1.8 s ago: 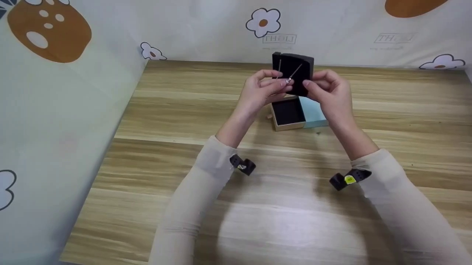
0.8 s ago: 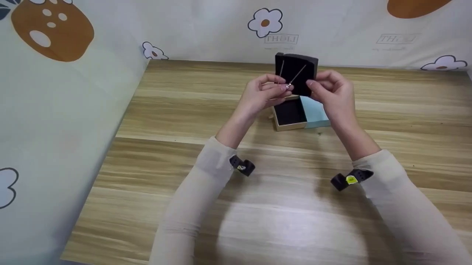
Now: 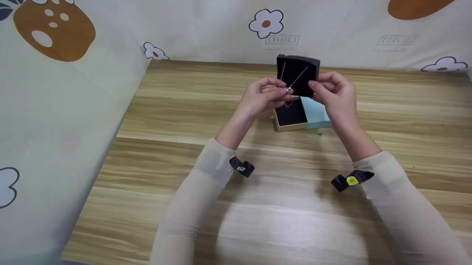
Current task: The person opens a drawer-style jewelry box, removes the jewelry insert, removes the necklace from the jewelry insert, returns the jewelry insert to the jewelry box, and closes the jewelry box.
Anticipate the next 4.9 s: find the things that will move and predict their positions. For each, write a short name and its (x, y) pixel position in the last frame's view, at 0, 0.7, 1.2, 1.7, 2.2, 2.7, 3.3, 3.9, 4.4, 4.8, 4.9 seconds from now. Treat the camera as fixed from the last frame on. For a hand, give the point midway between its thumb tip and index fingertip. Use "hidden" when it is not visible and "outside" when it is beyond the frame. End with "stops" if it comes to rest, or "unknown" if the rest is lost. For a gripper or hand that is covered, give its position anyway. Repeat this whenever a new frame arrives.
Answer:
black foam jewelry insert: (298, 75) (298, 76) (299, 76) (300, 75) (300, 75) (301, 74) (304, 74) (307, 75) (316, 79) (320, 76) (320, 76)
silver pendant necklace: (289, 88) (289, 88) (290, 88) (290, 88) (290, 88) (290, 86) (291, 86) (294, 86) (300, 87) stops

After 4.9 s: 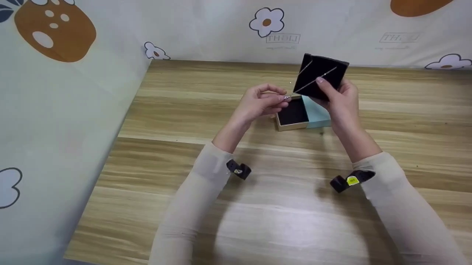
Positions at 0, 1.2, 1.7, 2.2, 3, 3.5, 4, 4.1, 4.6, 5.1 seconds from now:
black foam jewelry insert: (322, 77) (328, 75) (329, 75) (330, 76) (332, 77) (332, 77) (331, 78) stops
silver pendant necklace: (302, 85) (302, 84) (301, 83) (299, 84) (296, 85) (294, 86) (293, 86) (292, 86) (290, 87) (287, 87)
left hand: (282, 98) (275, 100) (270, 99) (265, 99) (260, 100) (256, 100) (254, 100) (253, 100) (251, 100) (246, 99)
right hand: (316, 78) (322, 76) (324, 77) (325, 78) stops

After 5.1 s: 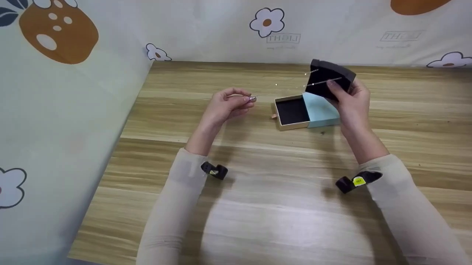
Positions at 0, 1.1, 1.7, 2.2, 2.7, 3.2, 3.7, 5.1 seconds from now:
black foam jewelry insert: (330, 79) (330, 80) (331, 81) (331, 82) (332, 83) (332, 82) (334, 84) (338, 85)
silver pendant necklace: (288, 87) (277, 89) (277, 89) (278, 89) (277, 89) (279, 86) (270, 88) (269, 88)
left hand: (247, 99) (240, 96) (238, 96) (238, 96) (237, 96) (239, 94) (244, 90) (244, 89)
right hand: (327, 80) (333, 80) (333, 80) (332, 81) (333, 81) (333, 83) (334, 83) (338, 86)

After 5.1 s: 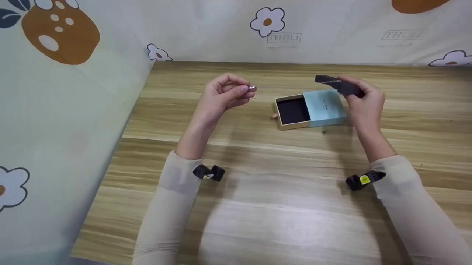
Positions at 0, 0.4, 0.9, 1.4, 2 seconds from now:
silver pendant necklace: (269, 88) (269, 86) (268, 85) (263, 74) (241, 66)
left hand: (244, 88) (243, 87) (241, 87) (235, 74) (227, 57)

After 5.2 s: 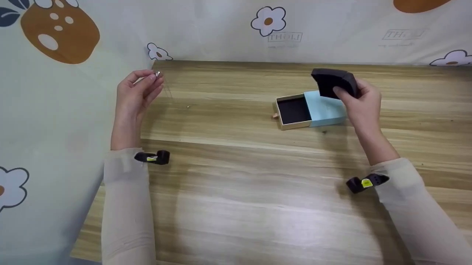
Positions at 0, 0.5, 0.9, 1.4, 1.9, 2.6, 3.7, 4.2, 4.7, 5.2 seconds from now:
silver pendant necklace: (168, 89) (169, 93) (167, 97) (167, 100) (166, 105) (167, 108) (172, 113) (173, 117) stops
left hand: (153, 75) (151, 81) (149, 85) (149, 89) (149, 93) (150, 99) (158, 113) (164, 122) (165, 123) (164, 118)

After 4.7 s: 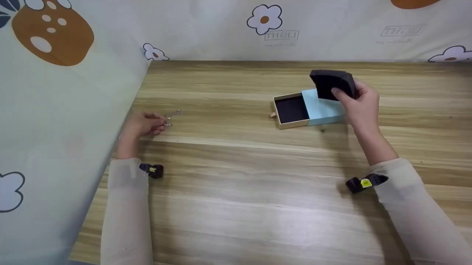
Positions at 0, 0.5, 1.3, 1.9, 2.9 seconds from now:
black foam jewelry insert: (333, 84) (332, 84) (331, 84) (329, 84) (319, 84)
left hand: (162, 124) (161, 119) (169, 104) (179, 97) (200, 87)
right hand: (332, 89) (332, 88) (330, 88) (328, 88) (317, 87)

